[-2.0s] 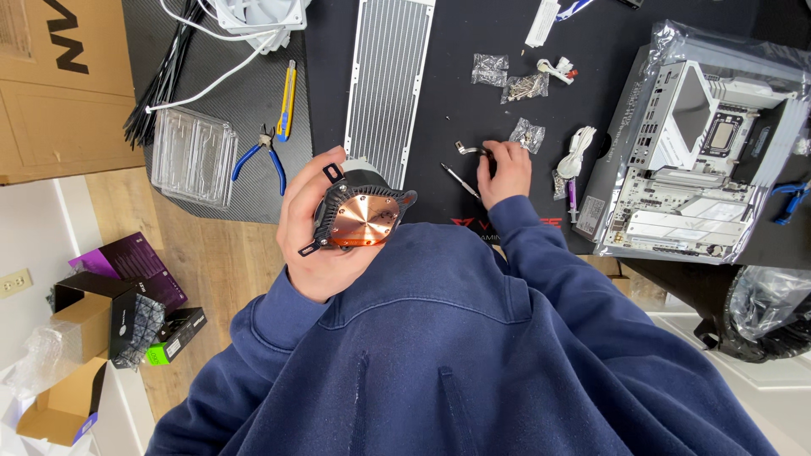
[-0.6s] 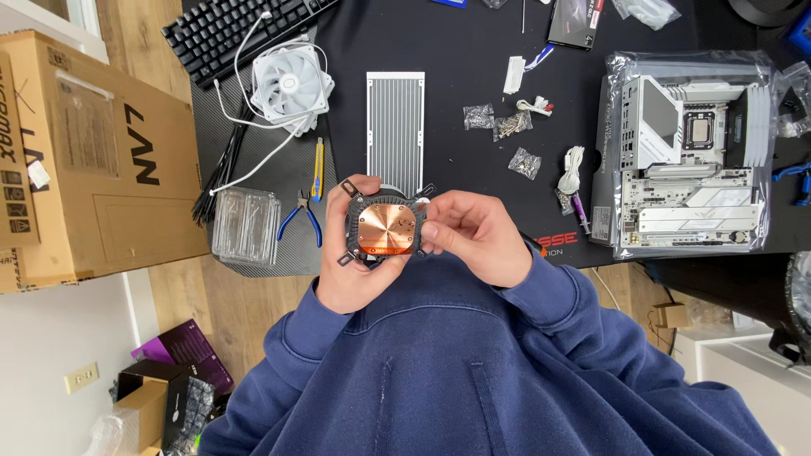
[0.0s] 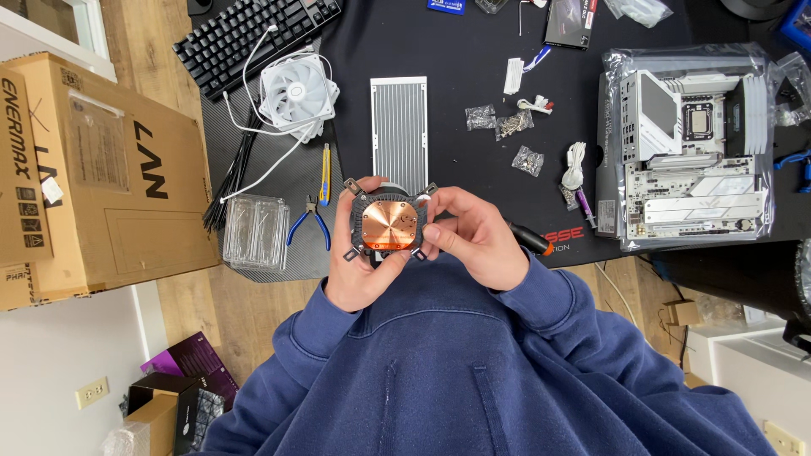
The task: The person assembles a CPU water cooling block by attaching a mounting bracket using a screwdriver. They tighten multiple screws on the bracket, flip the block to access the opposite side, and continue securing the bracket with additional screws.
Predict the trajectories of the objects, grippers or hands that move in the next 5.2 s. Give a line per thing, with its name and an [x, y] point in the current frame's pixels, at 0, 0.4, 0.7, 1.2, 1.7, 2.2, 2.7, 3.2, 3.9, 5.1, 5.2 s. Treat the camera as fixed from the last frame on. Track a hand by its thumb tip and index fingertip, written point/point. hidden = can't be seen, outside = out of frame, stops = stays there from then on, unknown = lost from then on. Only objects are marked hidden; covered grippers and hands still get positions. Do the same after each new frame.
CPU water block with copper plate: [387, 223] [385, 225] [388, 226] [388, 220] [385, 221] [385, 214] [379, 210] [380, 208] [386, 205] [377, 211] [376, 212]
black metal mounting bracket: [422, 218] [420, 222] [422, 222] [422, 216] [420, 217] [417, 209] [413, 200] [409, 194] [406, 200] stops
left hand: [409, 251]/[375, 184] [407, 256]/[372, 186] [406, 252]/[369, 182] [404, 248]/[367, 178] [402, 248]/[366, 176] [400, 241]/[365, 171] [400, 236]/[357, 172] [339, 211]/[348, 183] [409, 191]/[415, 168] [404, 212]/[406, 190] [404, 211]/[407, 191]
right hand: [425, 230]/[421, 212] [427, 224]/[418, 214] [426, 226]/[420, 212] [425, 222]/[422, 190] [422, 222]/[418, 197] [418, 215]/[418, 196] [405, 225]/[412, 192] [399, 218]/[407, 194] [399, 218]/[406, 194] [398, 223]/[404, 195] [396, 224]/[404, 197]

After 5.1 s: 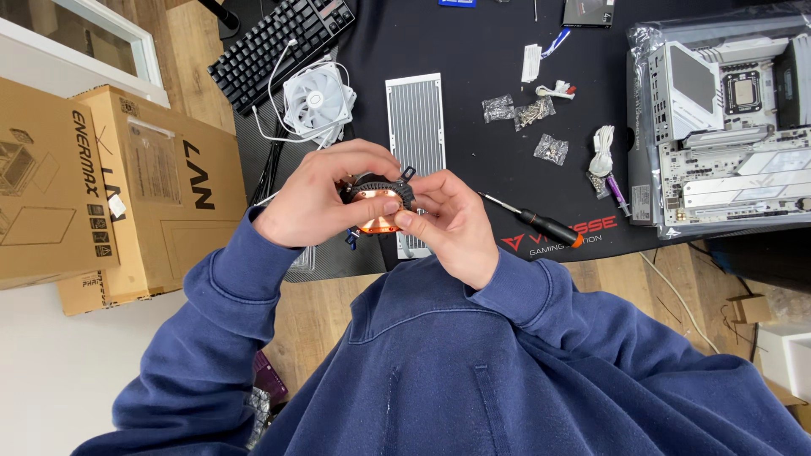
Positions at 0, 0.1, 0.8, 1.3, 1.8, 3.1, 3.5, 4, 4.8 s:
CPU water block with copper plate: [375, 205] [374, 206] [362, 194] [358, 197] [376, 207] [409, 236] [405, 237] [403, 238] [395, 239]
black metal mounting bracket: [407, 195] [406, 195] [394, 189] [393, 192] [402, 184] [420, 214] [416, 215] [413, 216] [407, 217]
left hand: [398, 204]/[399, 182] [398, 203]/[400, 183] [379, 183]/[384, 161] [378, 186]/[374, 162] [385, 188]/[372, 165] [403, 234]/[396, 201] [400, 232]/[391, 207] [398, 232]/[391, 209] [388, 231]/[382, 209]
right hand: [398, 217]/[405, 189] [397, 218]/[406, 190] [398, 232]/[393, 218] [400, 231]/[396, 211] [426, 213]/[418, 196] [414, 235]/[434, 212] [412, 235]/[433, 214] [406, 236]/[430, 213] [401, 240]/[428, 228]

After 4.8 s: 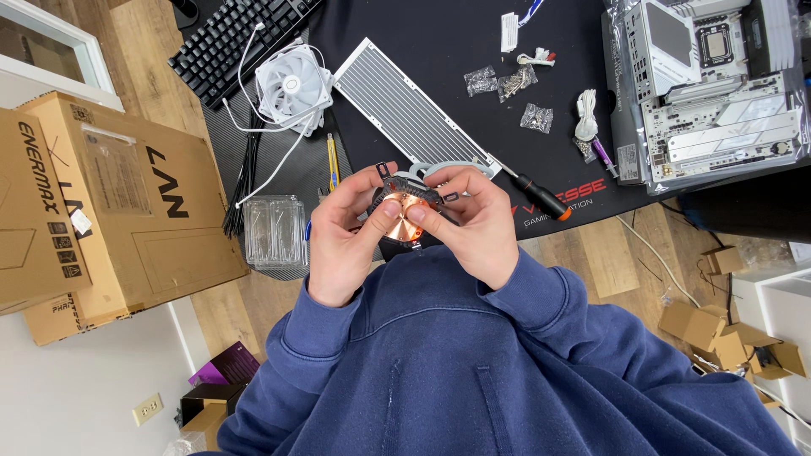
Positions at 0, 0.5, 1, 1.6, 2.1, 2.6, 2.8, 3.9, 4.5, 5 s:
CPU water block with copper plate: [404, 212] [401, 210] [397, 208] [395, 206] [367, 208] [359, 211] [367, 204] [404, 183] [403, 188] [424, 191]
black metal mounting bracket: [414, 187] [411, 187] [405, 185] [404, 183] [371, 182] [362, 186] [369, 179] [409, 158] [412, 163] [440, 173]
black screwdriver with orange cap: [528, 186] [528, 186] [528, 186] [528, 186] [527, 182] [525, 180] [542, 172] [524, 169] [527, 205] [533, 226]
left hand: [398, 203]/[388, 181] [394, 198]/[385, 181] [399, 201]/[383, 181] [394, 200]/[382, 173] [363, 198]/[348, 177] [360, 203]/[344, 179] [368, 196]/[351, 176] [400, 180]/[381, 164] [406, 181]/[390, 165] [434, 190]/[420, 171]
right hand: [411, 212]/[436, 198] [409, 209]/[435, 198] [403, 208]/[429, 196] [404, 202]/[428, 191] [472, 192]/[481, 177] [530, 196]/[541, 180] [543, 190]/[556, 179] [530, 171]/[535, 215] [540, 238]/[527, 187] [549, 252]/[535, 218]

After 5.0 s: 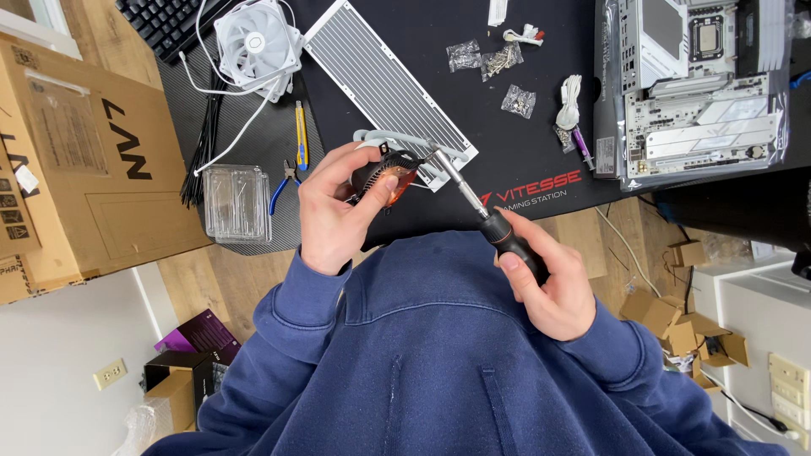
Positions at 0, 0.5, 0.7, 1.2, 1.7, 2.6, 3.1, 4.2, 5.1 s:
CPU water block with copper plate: [383, 177] [396, 180] [399, 177] [401, 176] [403, 175] [398, 179] [391, 154] [379, 147] [374, 143]
black metal mounting bracket: [400, 158] [420, 172] [425, 171] [429, 168] [429, 166] [422, 175] [415, 151] [401, 144] [396, 140]
black screwdriver with orange cap: [492, 224] [500, 244] [501, 242] [500, 238] [491, 233] [483, 233] [466, 222] [435, 218] [431, 212]
left hand: [393, 177]/[379, 155] [412, 186]/[406, 166] [417, 186]/[413, 167] [421, 185]/[417, 163] [421, 184]/[419, 163] [418, 184]/[416, 166] [411, 164]/[408, 143] [393, 156]/[392, 136] [390, 153]/[387, 133]
right hand: [509, 250]/[498, 214] [517, 282]/[511, 234] [521, 280]/[515, 233] [517, 278]/[510, 228] [504, 277]/[503, 227] [499, 272]/[497, 231] [475, 241]/[448, 231] [416, 190]/[412, 211] [410, 184]/[406, 196]

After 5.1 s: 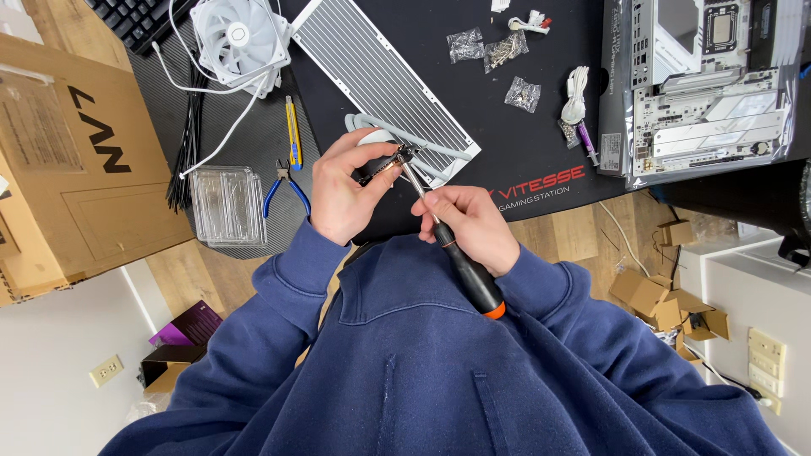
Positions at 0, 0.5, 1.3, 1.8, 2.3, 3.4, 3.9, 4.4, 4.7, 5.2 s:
CPU water block with copper plate: [380, 156] [377, 155] [375, 156] [366, 174] [359, 170] [359, 178] [342, 165] [321, 174] stops
black metal mounting bracket: [404, 152] [402, 148] [400, 148] [389, 163] [385, 157] [381, 167] [349, 140] [325, 151] [328, 154] [331, 151]
black screwdriver with orange cap: [447, 237] [442, 235] [450, 232] [444, 243] [435, 242] [448, 237] [451, 229] [399, 176] [400, 185] [418, 174]
left hand: [398, 166]/[395, 145] [395, 163]/[390, 142] [393, 167]/[387, 147] [383, 174]/[373, 158] [383, 173]/[371, 154] [377, 184]/[368, 166] [339, 167]/[320, 146] [331, 178]/[295, 147] stops
right hand: [420, 199]/[414, 210] [420, 196]/[413, 195] [418, 194]/[410, 209] [405, 198]/[401, 214] [395, 205]/[397, 221] [405, 201]/[401, 216] [399, 202]/[395, 193] [355, 142]/[355, 139] [359, 150]/[359, 151] [380, 144]/[379, 148]

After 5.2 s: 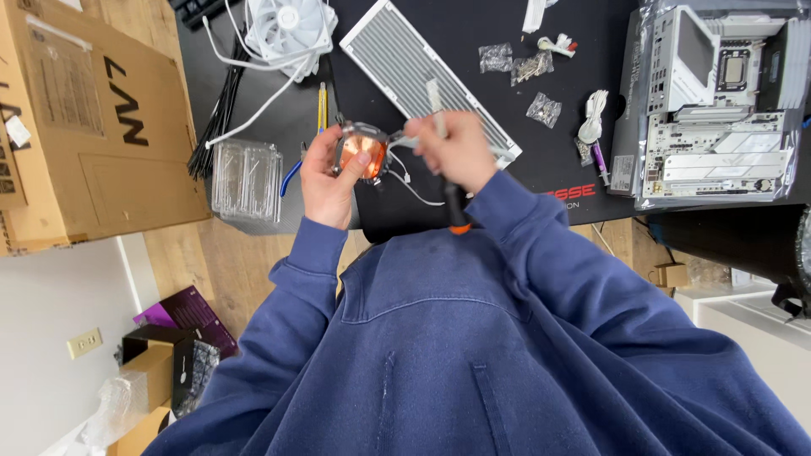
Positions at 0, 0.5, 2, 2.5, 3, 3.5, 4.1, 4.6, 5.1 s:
CPU water block with copper plate: [361, 152] [342, 208] [344, 186] [366, 192] [374, 83] [376, 27] [375, 47] stops
black metal mounting bracket: [369, 130] hidden [340, 170] [365, 175] hidden hidden hidden hidden hidden
black screwdriver with orange cap: [447, 162] [540, 208] [543, 167] [522, 145] [563, 153] [583, 166] [574, 165] [563, 167] [551, 203]
left hand: [366, 155]/[336, 127] [347, 217]/[333, 175] [346, 190]/[320, 148] [370, 197]/[344, 154] [380, 72]/[366, 54] [363, 10]/[373, 17] [353, 15]/[348, 60] [482, 105]/[488, 85] [514, 121]/[521, 117]
right hand: [416, 129]/[413, 134] [529, 167]/[518, 176] [543, 183]/[546, 163] [521, 164]/[521, 146] [554, 172]/[562, 151] [572, 182]/[578, 167] [564, 183]/[572, 168] [551, 193]/[566, 165] [546, 234]/[557, 191]

